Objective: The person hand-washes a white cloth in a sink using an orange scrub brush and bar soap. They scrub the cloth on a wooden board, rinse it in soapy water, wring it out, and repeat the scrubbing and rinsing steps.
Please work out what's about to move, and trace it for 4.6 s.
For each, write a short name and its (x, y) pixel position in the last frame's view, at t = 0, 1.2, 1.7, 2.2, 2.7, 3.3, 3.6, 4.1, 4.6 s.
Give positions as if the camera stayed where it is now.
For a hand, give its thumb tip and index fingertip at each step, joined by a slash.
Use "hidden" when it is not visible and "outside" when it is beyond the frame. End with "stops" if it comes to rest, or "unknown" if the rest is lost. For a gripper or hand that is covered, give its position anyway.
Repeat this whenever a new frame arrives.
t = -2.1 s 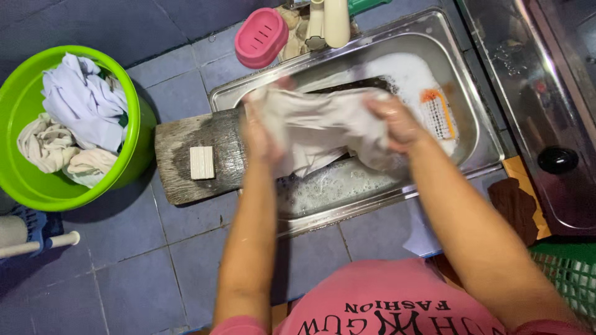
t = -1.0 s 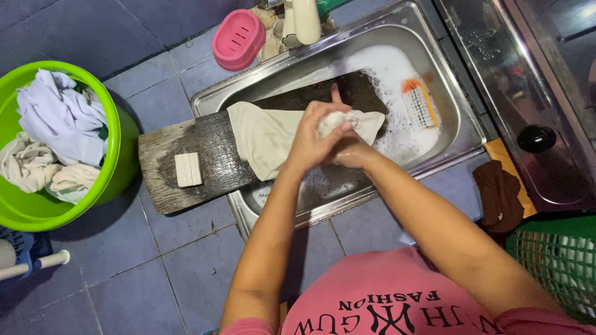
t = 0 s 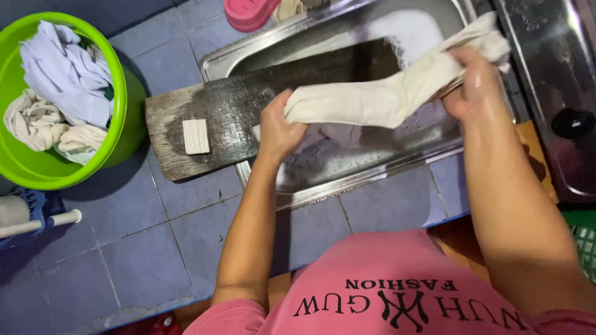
plain off-white cloth: (377, 102) (368, 111) (368, 94) (339, 106) (351, 113) (348, 120) (349, 107) (351, 99) (323, 145)
left hand: (310, 110)/(303, 101) (371, 130)/(367, 86) (300, 107)/(331, 79) (302, 100)/(289, 82) (320, 93)/(328, 96) (340, 103)/(349, 97) (294, 110)/(316, 91) (319, 85)/(350, 82) (332, 100)/(345, 98)
right hand: (452, 45)/(442, 39) (351, 158)/(366, 100) (424, 87)/(399, 76) (368, 112)/(359, 93) (379, 81)/(375, 82) (365, 87)/(367, 87) (383, 68)/(382, 68) (353, 93)/(368, 70) (301, 199)/(324, 173)

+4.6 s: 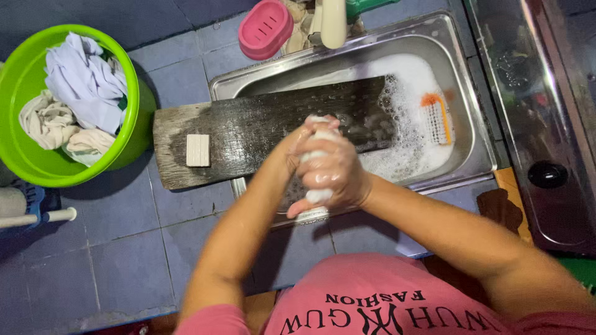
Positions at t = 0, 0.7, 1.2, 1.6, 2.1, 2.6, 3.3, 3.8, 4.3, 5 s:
plain off-white cloth: (318, 163) (311, 173) (306, 169) (302, 166) (290, 158) (49, 109) (57, 118) stops
left hand: (330, 124)/(341, 123) (332, 137)/(325, 150) (337, 141)/(332, 151) (307, 129)/(318, 150) (268, 172)/(282, 163) (57, 145)/(58, 123) (159, 123)/(159, 113) (319, 192)/(309, 165) (331, 176)/(332, 170) (330, 190)/(339, 184)
right hand: (292, 209)/(316, 186) (285, 201)/(282, 195) (285, 202)/(283, 198) (293, 215)/(297, 212) (299, 111)/(295, 122) (174, 139)/(169, 136) (222, 135)/(214, 130) (357, 187)/(358, 176) (354, 180)/(362, 160) (360, 166)/(348, 155)

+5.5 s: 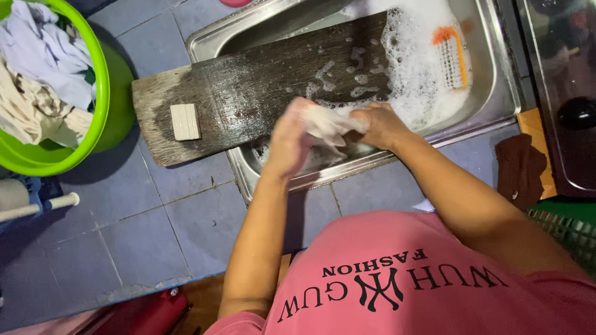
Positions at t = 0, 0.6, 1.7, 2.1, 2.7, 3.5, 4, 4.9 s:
off-white cloth with yellow label: (328, 126) (363, 105) (380, 97) (395, 78) (372, 122) (357, 110) (342, 128) (328, 131)
left hand: (303, 113)/(315, 111) (341, 155)/(331, 134) (345, 105)/(336, 78) (326, 144)/(326, 144) (316, 148)/(312, 144) (359, 138)/(353, 97) (317, 123)/(302, 106) (278, 113)/(274, 107)
right hand: (354, 141)/(349, 126) (385, 76)/(379, 58) (385, 71)/(397, 70) (396, 57)/(408, 44) (359, 156)/(352, 135) (355, 100)/(357, 100) (344, 97)/(336, 102) (364, 100)/(359, 100)

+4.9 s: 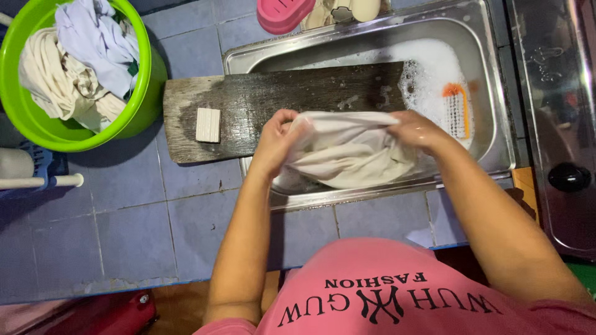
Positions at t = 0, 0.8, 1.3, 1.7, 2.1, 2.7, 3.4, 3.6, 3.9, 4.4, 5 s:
off-white cloth with yellow label: (346, 149) (363, 133) (347, 142) (362, 124) (354, 142) (353, 132) (347, 144) (362, 134) (364, 129) (365, 136) (365, 138)
left hand: (307, 123)/(302, 118) (345, 165)/(321, 146) (318, 124)/(324, 108) (321, 143)/(315, 131) (325, 148)/(334, 130) (315, 140)/(300, 127) (310, 122)/(317, 127) (319, 129)/(318, 125) (335, 118)/(343, 124) (327, 128)/(319, 127) (317, 117)/(332, 127)
right hand: (382, 126)/(376, 126) (374, 107)/(367, 115) (358, 139)/(363, 130) (384, 81)/(373, 90) (362, 154)/(364, 128) (381, 104)/(367, 103) (378, 130)/(361, 126) (389, 117)/(368, 112) (368, 138)/(353, 126) (389, 122)/(373, 115) (378, 135)/(376, 126)

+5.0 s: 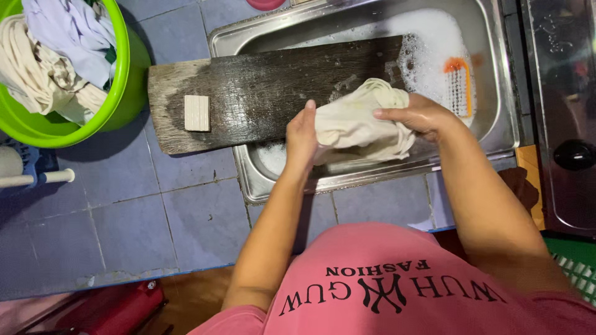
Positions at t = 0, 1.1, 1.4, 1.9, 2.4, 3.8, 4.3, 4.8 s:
off-white cloth with yellow label: (363, 123) (350, 133) (351, 139) (356, 134) (377, 118) (366, 128) (359, 123) (361, 126)
left hand: (312, 102)/(328, 112) (325, 113)/(323, 108) (301, 115)/(305, 120) (363, 152)/(330, 139) (343, 76)/(349, 70) (338, 139)/(334, 131) (315, 156)/(309, 149) (336, 122)/(341, 119)
right hand: (377, 119)/(375, 109) (337, 97)/(338, 91) (352, 91)/(345, 71) (371, 127)/(378, 119) (417, 106)/(392, 91) (409, 80)/(398, 83) (401, 77)/(399, 79) (385, 105)/(410, 59)

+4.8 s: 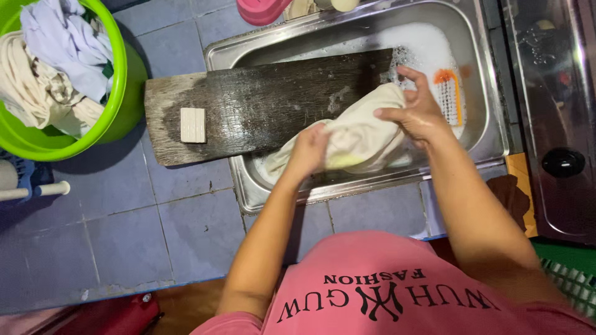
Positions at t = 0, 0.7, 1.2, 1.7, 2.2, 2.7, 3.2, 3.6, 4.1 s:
off-white cloth with yellow label: (354, 136) (336, 133) (344, 140) (333, 141) (335, 147) (339, 147) (347, 140) (354, 138) (355, 125)
left hand: (330, 133)/(334, 129) (322, 115)/(324, 128) (330, 120)/(324, 117) (311, 105)/(306, 100) (348, 120)/(346, 111) (306, 126)/(305, 119) (320, 151)/(307, 144) (294, 149)/(289, 146) (278, 114)/(270, 110)
right hand: (376, 116)/(399, 72) (359, 113)/(350, 115) (357, 113)/(352, 106) (360, 160)/(366, 155) (348, 168)/(358, 143) (381, 127)/(375, 122) (405, 123)/(395, 119) (421, 102)/(412, 92) (446, 74)/(445, 75)

